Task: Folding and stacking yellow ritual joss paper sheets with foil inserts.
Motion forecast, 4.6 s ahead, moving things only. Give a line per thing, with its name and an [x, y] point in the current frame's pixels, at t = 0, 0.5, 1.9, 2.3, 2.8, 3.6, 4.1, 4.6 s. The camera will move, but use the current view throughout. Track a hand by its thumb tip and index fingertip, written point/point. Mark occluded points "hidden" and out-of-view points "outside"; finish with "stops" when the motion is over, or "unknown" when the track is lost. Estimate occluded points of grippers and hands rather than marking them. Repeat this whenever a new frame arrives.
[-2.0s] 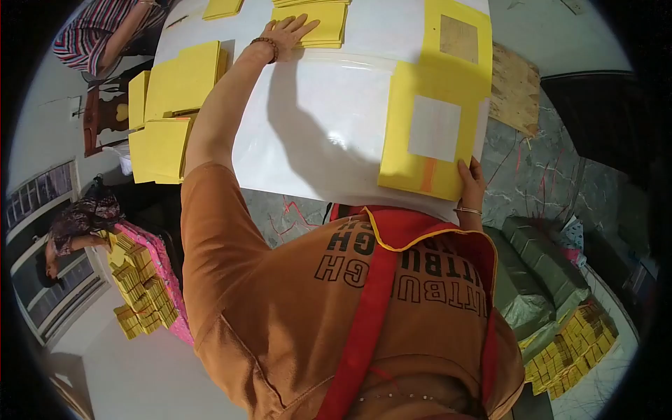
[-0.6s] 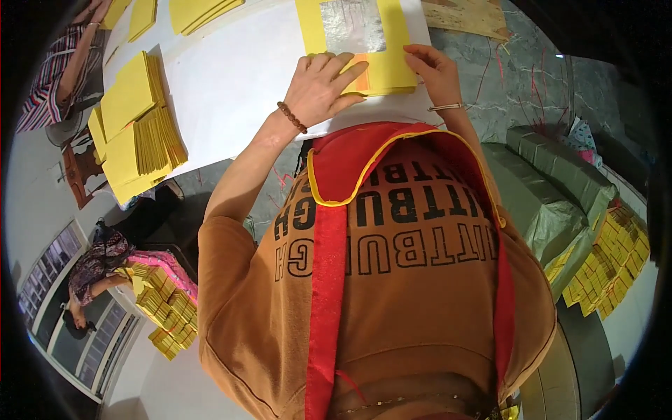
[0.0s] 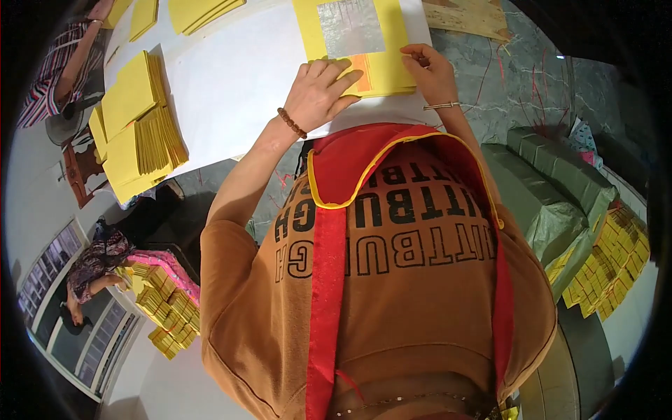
yellow joss paper sheets with silver foil: [351, 29] [351, 31] [351, 31] [350, 32] [350, 29] [355, 47] [357, 60] [358, 63]
left hand: [353, 100]/[359, 75] [353, 100]/[357, 67] [346, 73]/[345, 73] [344, 70]/[347, 69] [315, 71]/[324, 45] [325, 76]/[319, 69] [288, 59]/[314, 35] [346, 22]/[342, 3]
right hand: [405, 60]/[402, 52] [408, 61]/[407, 54] [409, 68]/[403, 59] [414, 65]/[405, 57] [405, 58]/[403, 54] [396, 77]/[394, 62] [392, 85]/[394, 78] [397, 75]/[395, 67]

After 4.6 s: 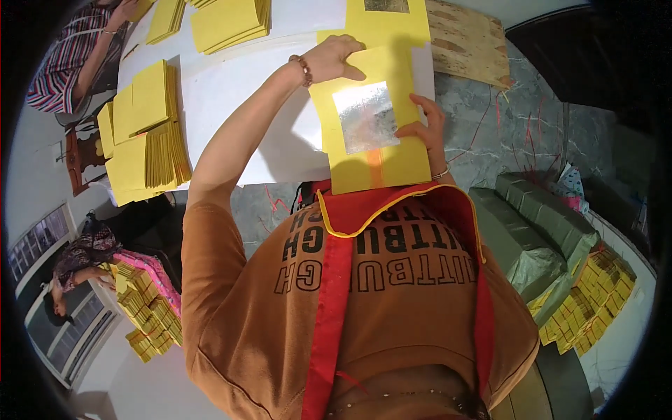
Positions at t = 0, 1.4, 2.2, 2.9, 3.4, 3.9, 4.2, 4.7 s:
yellow joss paper sheets with silver foil: [366, 118] [380, 94] [370, 90] [368, 90] [373, 87] [372, 92] [350, 85] [232, 10]
left hand: [361, 75]/[361, 54] [344, 117]/[365, 103] [331, 101]/[326, 91] [337, 97]/[334, 75] [377, 134]/[381, 101] [368, 121]/[385, 93] [355, 88]/[369, 66] [223, 29]/[237, 8]
right hand: [399, 133]/[399, 126] [417, 132]/[407, 121] [401, 110]/[407, 90] [400, 106]/[406, 88] [393, 113]/[416, 87] [413, 111]/[427, 92] outside/[428, 408] [588, 248]/[570, 236]

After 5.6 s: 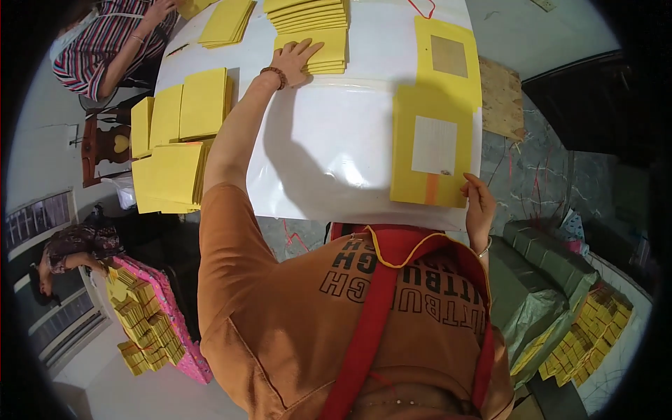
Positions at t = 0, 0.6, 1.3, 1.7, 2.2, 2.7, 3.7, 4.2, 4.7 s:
left hand: [305, 73]/[320, 44] [410, 185]/[420, 161] [411, 188]/[408, 182] [412, 178]/[410, 178] [413, 171]/[410, 173] [414, 181]/[416, 169] [394, 161]/[392, 148] [395, 159]/[386, 128] [431, 192]/[440, 161]
right hand: [472, 186]/[465, 176] [456, 178]/[459, 168] [459, 171]/[454, 166] [465, 166]/[454, 166] [470, 165]/[464, 154] [451, 177]/[453, 167] [451, 168]/[461, 146] [451, 160]/[455, 143] [449, 160]/[457, 142]

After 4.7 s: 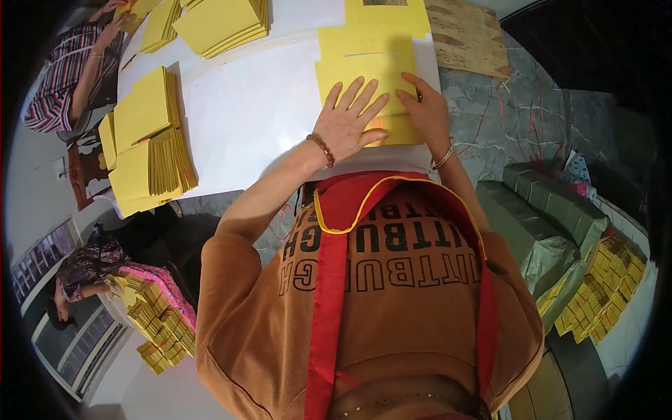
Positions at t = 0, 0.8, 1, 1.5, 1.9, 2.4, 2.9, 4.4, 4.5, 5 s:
yellow joss paper sheets with silver foil: [366, 83] [359, 81] [295, 61] [226, 19] [232, 18] [233, 14] [218, 33] stops
left hand: [383, 133]/[387, 97] [365, 103]/[376, 76] [293, 78]/[315, 55] [217, 40]/[231, 17] [232, 43]/[243, 17] [241, 45]/[243, 13] [344, 97]/[351, 72] [372, 138]/[388, 119] [367, 139]/[386, 122] [357, 150]/[380, 124]
right hand: [399, 94]/[406, 73] [426, 101]/[432, 88] [422, 103]/[423, 92] [421, 108]/[422, 97] [422, 109]/[423, 99] [429, 101]/[428, 91] [408, 111]/[410, 100] [410, 116]/[411, 103] [411, 111]/[411, 104] [411, 107]/[412, 105]

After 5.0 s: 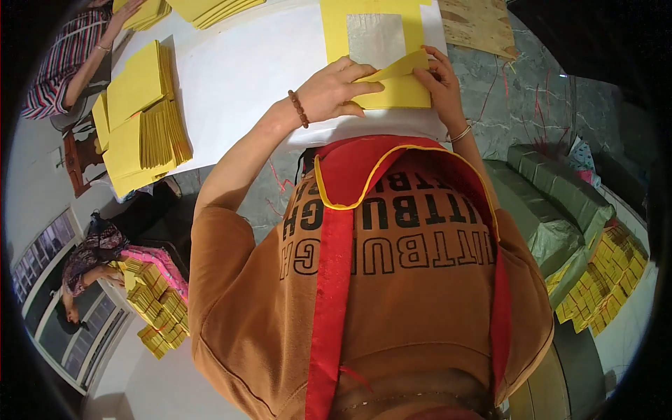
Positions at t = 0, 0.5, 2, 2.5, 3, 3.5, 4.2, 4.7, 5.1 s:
yellow joss paper sheets with silver foil: [376, 44] [376, 42] [375, 52] [374, 49] [372, 48] [373, 49] [235, 35] outside outside
left hand: [358, 113]/[384, 86] [359, 82]/[364, 68] [335, 56]/[327, 65] [336, 53]/[325, 48] [381, 94]/[386, 59] [382, 75]/[389, 49] [220, 55]/[226, 44] outside [219, 3]/outside
right hand: [416, 71]/[417, 69] [420, 76]/[419, 65] [411, 67]/[419, 50] [410, 61]/[417, 48] [402, 69]/[412, 53] [413, 74]/[413, 56] [426, 72]/[427, 58] [426, 74]/[427, 62] [429, 48]/[428, 36]

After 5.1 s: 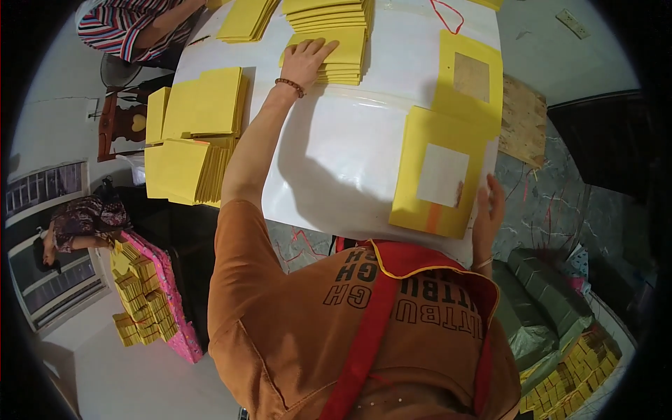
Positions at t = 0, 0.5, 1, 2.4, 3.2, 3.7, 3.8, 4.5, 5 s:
left hand: [315, 60]/[334, 44] [321, 63]/[292, 51] [309, 64]/[307, 63] [302, 61]/[286, 55] [272, 55]/[262, 62] [384, 153]/[391, 141] [392, 158]/[397, 143] [410, 225]/[424, 205] [411, 224]/[424, 211]
right hand: [481, 189]/[483, 174] [355, 66]/[362, 58] [360, 69]/[368, 55] [342, 59]/[344, 59] [446, 73]/[439, 64] [488, 187]/[485, 167] [483, 186]/[479, 165] [463, 210]/[459, 202] [464, 207]/[458, 202]

